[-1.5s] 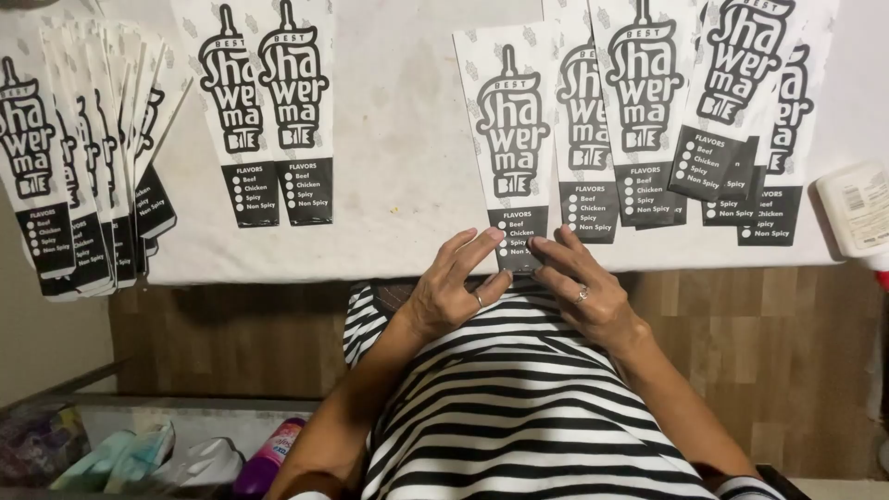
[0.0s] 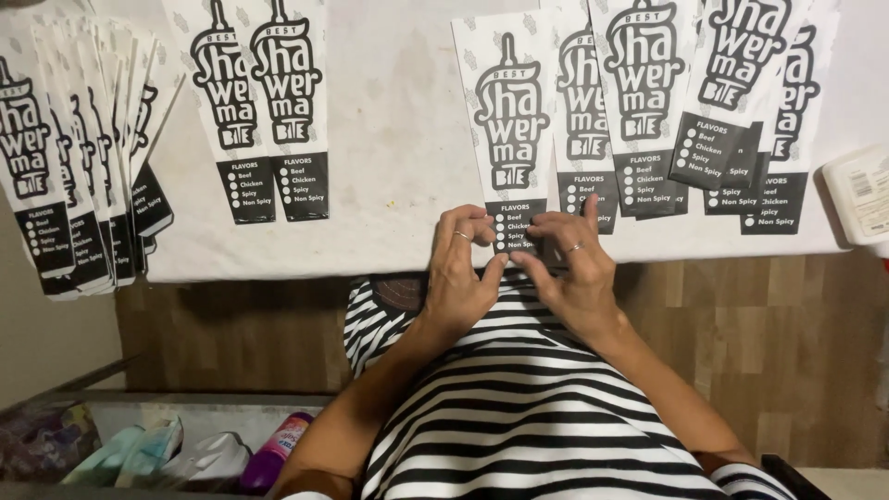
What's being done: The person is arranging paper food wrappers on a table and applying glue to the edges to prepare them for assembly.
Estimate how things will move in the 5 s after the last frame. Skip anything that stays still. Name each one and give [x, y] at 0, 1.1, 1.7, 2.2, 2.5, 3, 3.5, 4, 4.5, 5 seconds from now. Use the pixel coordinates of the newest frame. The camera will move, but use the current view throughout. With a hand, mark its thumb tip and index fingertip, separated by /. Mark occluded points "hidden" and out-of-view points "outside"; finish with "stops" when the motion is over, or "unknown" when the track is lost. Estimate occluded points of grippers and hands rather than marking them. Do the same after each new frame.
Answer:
black and white shawarma wrapper: [510, 139] [514, 134] [516, 130] [582, 106] stops
black and white shawarma wrapper: [288, 97] [288, 97] [283, 85] [502, 120] [507, 132] [503, 132] stops
left hand: [501, 253]/[490, 245] [501, 247]/[496, 229] [344, 174]/[324, 156] [558, 275]/[522, 195] [499, 266]/[503, 232] [501, 263]/[493, 259] [495, 251]/[485, 257] [494, 249]/[488, 245] [497, 245]/[486, 234] [481, 246]/[481, 236]
right hand: [512, 251]/[531, 235] [537, 251]/[538, 242] [543, 250]/[519, 235] [569, 240]/[562, 208] [513, 269]/[514, 246] [523, 261]/[525, 260] [523, 251]/[529, 256] [506, 247]/[526, 238] [522, 247]/[529, 243] [517, 249]/[527, 242]

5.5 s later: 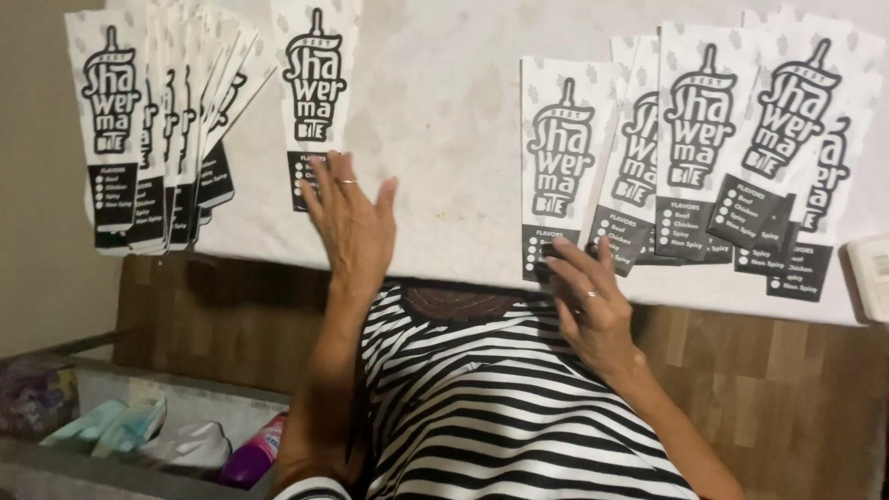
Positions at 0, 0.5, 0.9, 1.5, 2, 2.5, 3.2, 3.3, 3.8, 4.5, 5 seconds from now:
black and white shawarma wrapper: [560, 169] [624, 157] [623, 157] [623, 157] [623, 157] [623, 157] [623, 157] [623, 157] [623, 157] [623, 157] [607, 137]
black and white shawarma wrapper: [314, 97] [544, 147] [550, 151] [550, 170] [545, 170] [545, 169] [546, 171] [546, 169] [548, 171] [548, 170] [557, 146]
stack of shawarma wrappers: [753, 153] [753, 153] [753, 153] [753, 153] [753, 153] [753, 153] [753, 153] [753, 153] [753, 153] [765, 157] [651, 145]
left hand: [394, 185]/[350, 157] [571, 301]/[556, 228] [520, 290]/[529, 251] [528, 284]/[528, 277] [524, 273]/[516, 278] [523, 271]/[509, 268] [519, 268]/[513, 266] [520, 269]/[514, 264] [523, 272]/[513, 256] [523, 247]/[516, 212] [620, 238]/[586, 176]
right hand: [552, 279]/[545, 264] [610, 271]/[604, 245] [526, 286]/[532, 261] [549, 289]/[553, 287] [552, 277]/[556, 283] [536, 272]/[553, 270] [543, 274]/[555, 273] [531, 274]/[554, 268] [552, 275]/[559, 274] [758, 188]/[846, 152] [626, 197]/[679, 141]

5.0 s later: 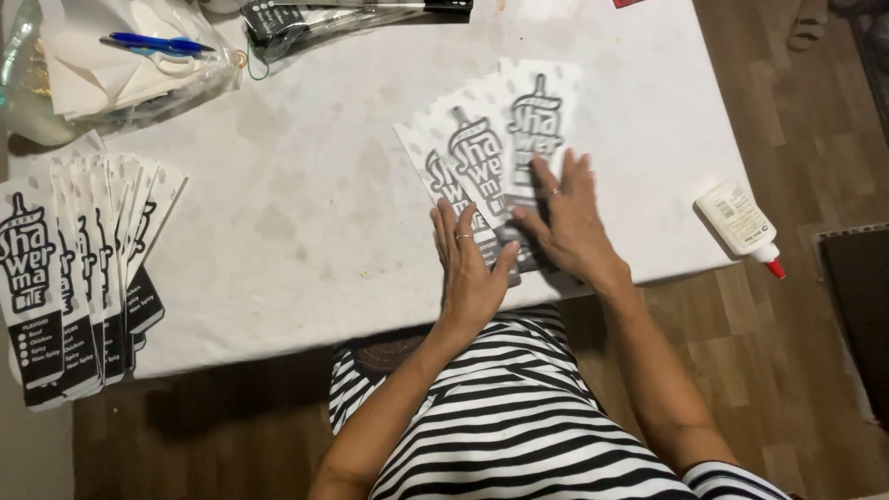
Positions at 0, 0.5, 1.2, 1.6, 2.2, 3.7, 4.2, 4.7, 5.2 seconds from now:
stack of shawarma wrappers: [514, 167] [479, 173] [448, 184] [453, 189] [442, 216] [489, 201] [478, 211] [479, 222] [478, 233]
left hand: [517, 247]/[472, 205] [479, 227]/[434, 189] [470, 242]/[426, 208] [475, 241]/[435, 207] [434, 238]/[406, 198] [416, 231]/[363, 156] [425, 233]/[383, 169] [432, 234]/[396, 181] [429, 236]/[403, 189]
right hand: [508, 213]/[534, 158] [512, 189]/[544, 139] [479, 197]/[513, 149] [474, 204]/[502, 173] [459, 210]/[445, 187] [577, 216]/[601, 182] [638, 191]/[613, 148] [621, 199]/[616, 176] [607, 211]/[619, 194]

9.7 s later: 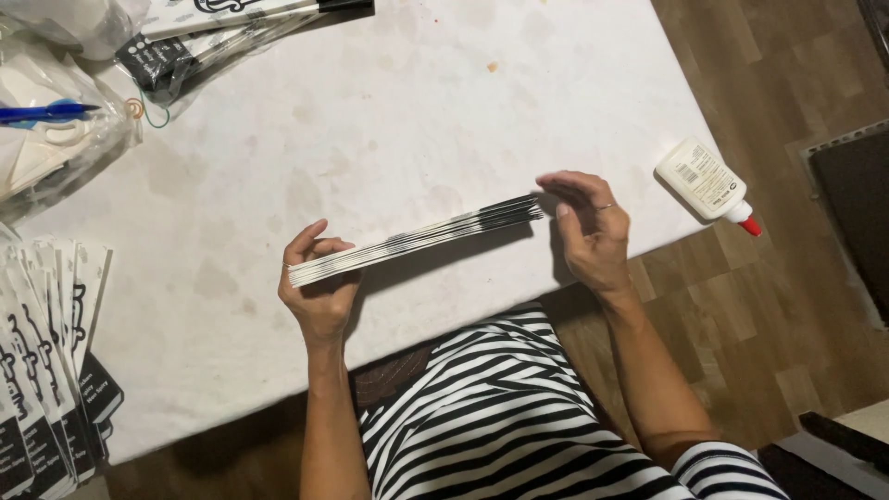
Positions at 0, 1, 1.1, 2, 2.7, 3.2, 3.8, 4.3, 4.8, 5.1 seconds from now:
stack of shawarma wrappers: [417, 242] [382, 360] [365, 383] [379, 422] [409, 400] [364, 372] [281, 82] outside hidden hidden
black and white shawarma wrapper: hidden hidden hidden hidden hidden hidden hidden hidden [321, 229] [343, 226]
black and white shawarma wrapper: hidden hidden hidden hidden hidden hidden hidden hidden [277, 223] [337, 218]
black and white shawarma wrapper: hidden hidden hidden hidden hidden hidden outside [127, 279] [281, 222] [261, 227]
left hand: [363, 264]/[321, 224] [521, 392]/[481, 351] [511, 387]/[480, 372] [446, 403]/[422, 413] [408, 377]/[407, 368] [349, 331]/[334, 318] outside [209, 276]/[157, 260] [290, 281]/[270, 252] [317, 296]/[287, 270]
right hand: [556, 205]/[552, 176] [523, 379]/[535, 339] [506, 402]/[530, 377] [531, 387]/[495, 360] [475, 369]/[474, 335] [440, 422]/[334, 337] outside outside [371, 305]/[338, 288] [416, 339]/[385, 297]

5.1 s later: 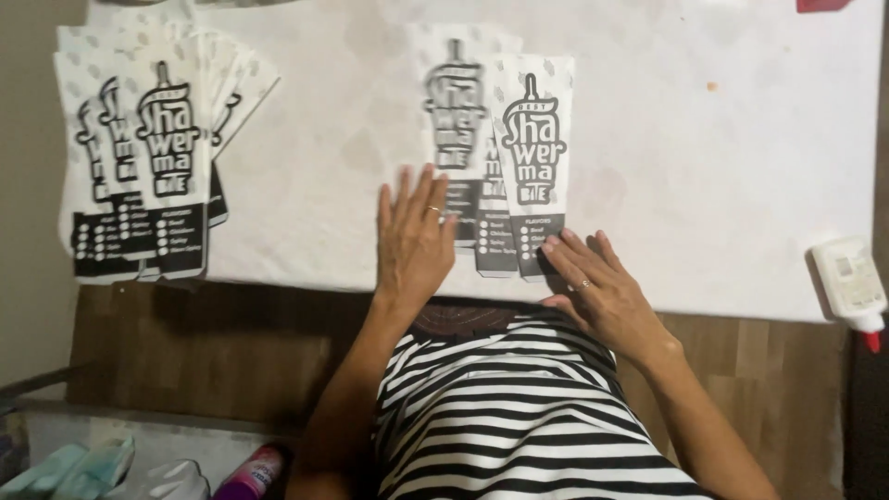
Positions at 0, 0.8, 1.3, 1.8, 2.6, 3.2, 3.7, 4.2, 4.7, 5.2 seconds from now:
black and white shawarma wrapper: [535, 164] [596, 180] [593, 182] [597, 180] [746, 168] [746, 168] [746, 168] [761, 168] [799, 170] [798, 161]
black and white shawarma wrapper: [497, 150] [497, 150] [497, 150] [497, 150] [584, 176] [583, 186] [583, 188] [598, 180] [687, 160] [688, 158]
black and white shawarma wrapper: [453, 128] [453, 134] [453, 134] [453, 134] [501, 154] [494, 148] stops
left hand: [458, 217]/[450, 179] [575, 300]/[573, 287] [579, 290]/[569, 288] [561, 283]/[568, 273] [570, 301]/[572, 267] [580, 300]/[574, 291] [574, 289]/[571, 285] [593, 285]/[612, 260] [667, 264]/[694, 237] [660, 259]/[691, 230]
right hand: [539, 299]/[538, 247] [590, 294]/[593, 288] [587, 288]/[599, 292] [582, 292]/[580, 274] [581, 300]/[589, 279] [600, 295]/[603, 294] [591, 288]/[607, 286] [685, 269]/[699, 249] [729, 271]/[735, 251] [743, 260]/[745, 249]

